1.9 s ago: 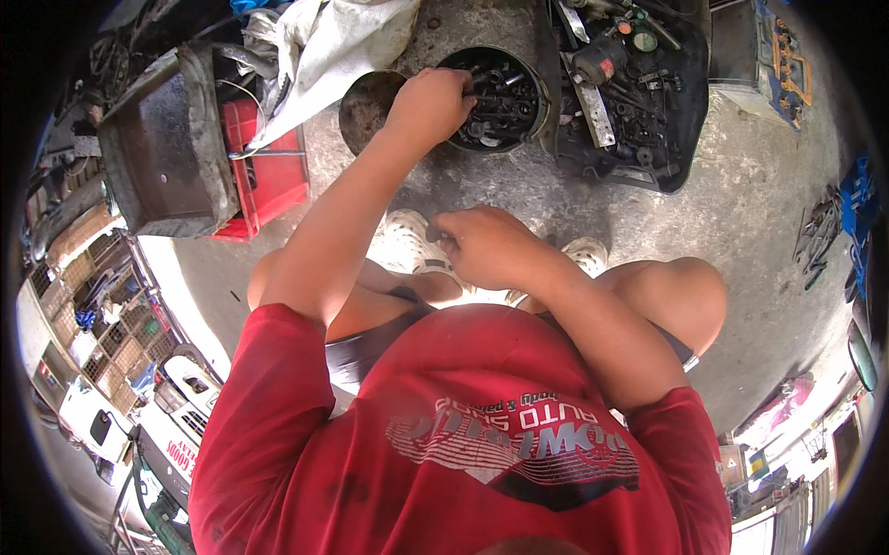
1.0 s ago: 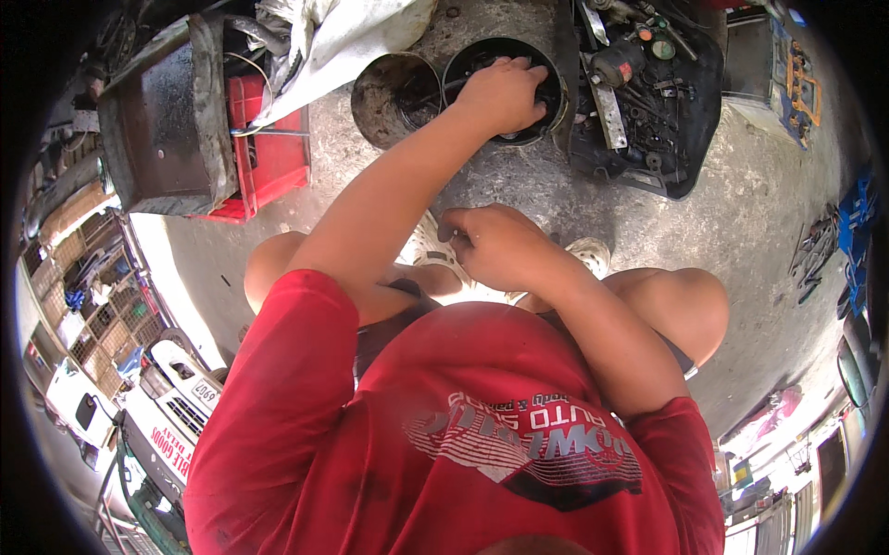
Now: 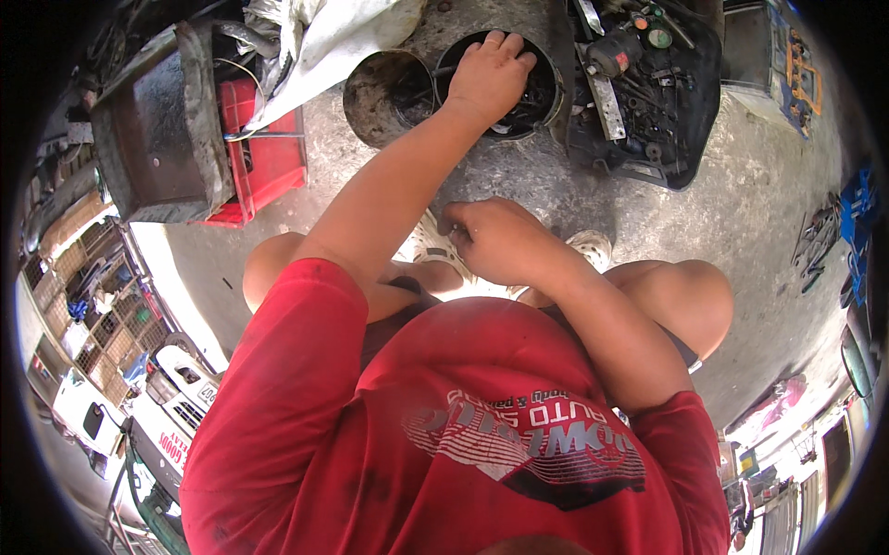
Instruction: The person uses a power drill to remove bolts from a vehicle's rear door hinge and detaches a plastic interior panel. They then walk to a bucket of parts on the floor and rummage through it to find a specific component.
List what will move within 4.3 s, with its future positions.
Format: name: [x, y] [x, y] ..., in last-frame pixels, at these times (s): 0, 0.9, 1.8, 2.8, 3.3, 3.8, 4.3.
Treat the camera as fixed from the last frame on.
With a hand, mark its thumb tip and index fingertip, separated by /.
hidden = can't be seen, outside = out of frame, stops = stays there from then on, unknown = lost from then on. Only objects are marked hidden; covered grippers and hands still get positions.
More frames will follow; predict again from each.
left hand: [519, 74]/[528, 57] [471, 73]/[458, 60] [491, 97]/[479, 80] [502, 77]/[492, 53] [518, 102]/[518, 79] [508, 110]/[509, 77] [494, 66]/[491, 39]

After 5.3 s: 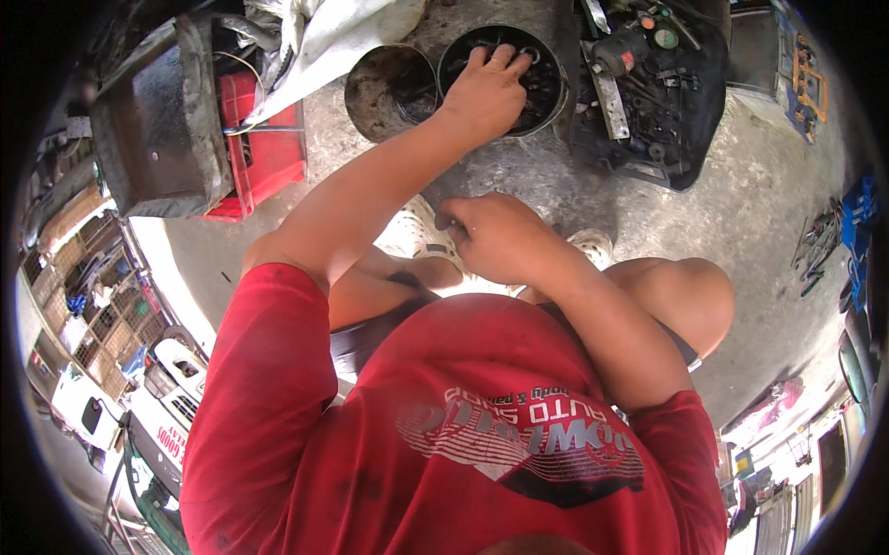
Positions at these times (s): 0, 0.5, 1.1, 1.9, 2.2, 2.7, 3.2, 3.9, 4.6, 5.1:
left hand: [509, 110]/[510, 94] [502, 84]/[498, 68] [502, 103]/[502, 93] [487, 26]/[474, 11] [489, 81]/[479, 61] [497, 59]/[488, 46] [539, 41]/[509, 23] [497, 111]/[490, 99] [530, 59]/[494, 38] [468, 98]/[472, 95]

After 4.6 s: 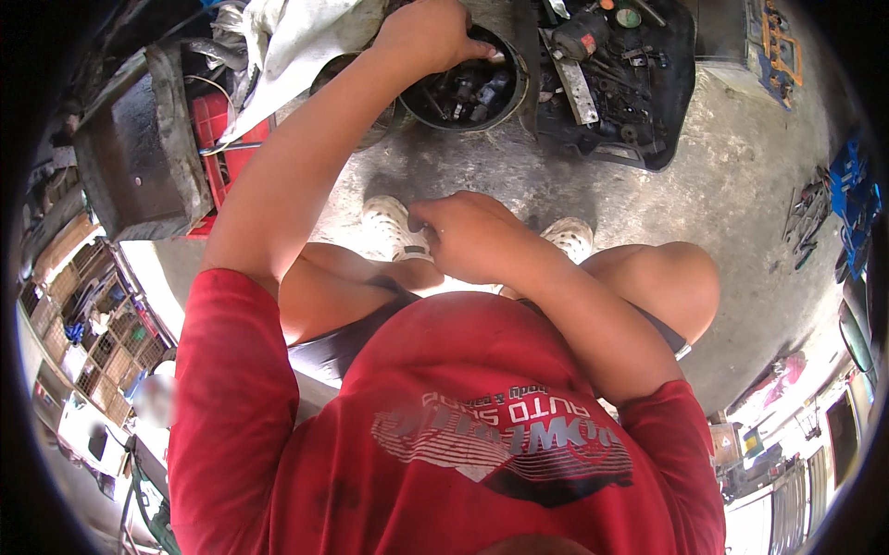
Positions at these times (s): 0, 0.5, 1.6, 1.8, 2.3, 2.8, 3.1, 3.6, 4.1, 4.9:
left hand: [482, 52]/[446, 37] [428, 99]/[433, 95] [430, 92]/[417, 92] [443, 79]/[430, 73] [442, 99]/[435, 97] [427, 52]/[404, 50] [410, 67]/[400, 71] [421, 64]/[408, 61] [429, 80]/[424, 79] [409, 76]/[402, 76]
right hand: [436, 236]/[421, 226] [434, 235]/[420, 227] [432, 237]/[417, 231] [428, 241]/[415, 234] [428, 240]/[413, 227] [429, 238]/[417, 224] [425, 237]/[414, 228] [429, 243]/[416, 235] [428, 246]/[416, 237] [406, 279]/[415, 248]

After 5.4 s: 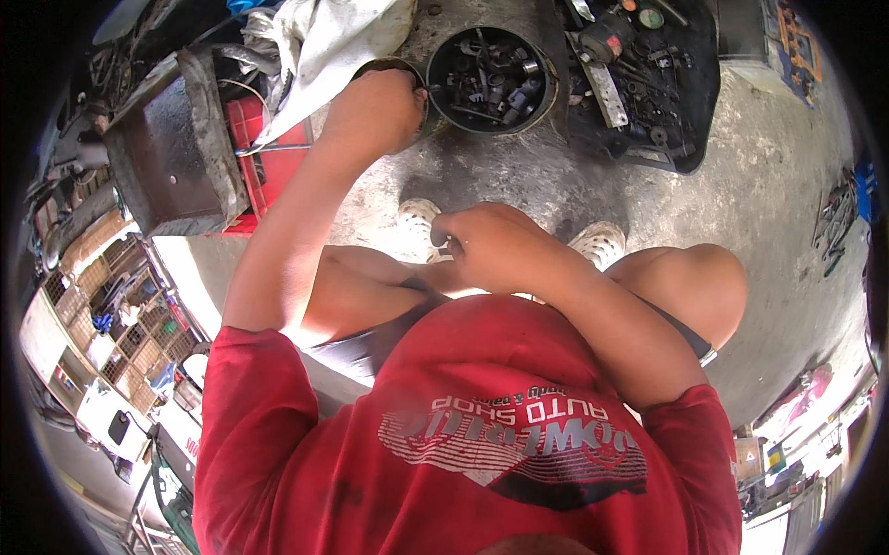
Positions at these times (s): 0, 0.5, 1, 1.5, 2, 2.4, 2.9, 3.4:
flat silver metal bar with holes: [607, 96] [607, 96] [607, 96] [604, 89] [585, 73] [574, 73] stops
left hand: [424, 92]/[405, 95] [461, 109]/[445, 92] [453, 154]/[475, 157] [474, 174]/[488, 157] [467, 186]/[484, 168] [469, 184]/[484, 167] [461, 191]/[479, 175] [462, 196]/[477, 180]
right hand: [452, 265]/[447, 243] [444, 238]/[440, 219] [496, 171]/[483, 160] [607, 127]/[630, 119] [585, 113]/[587, 113] [583, 122]/[585, 115] [639, 119]/[653, 97] [597, 91]/[617, 81]

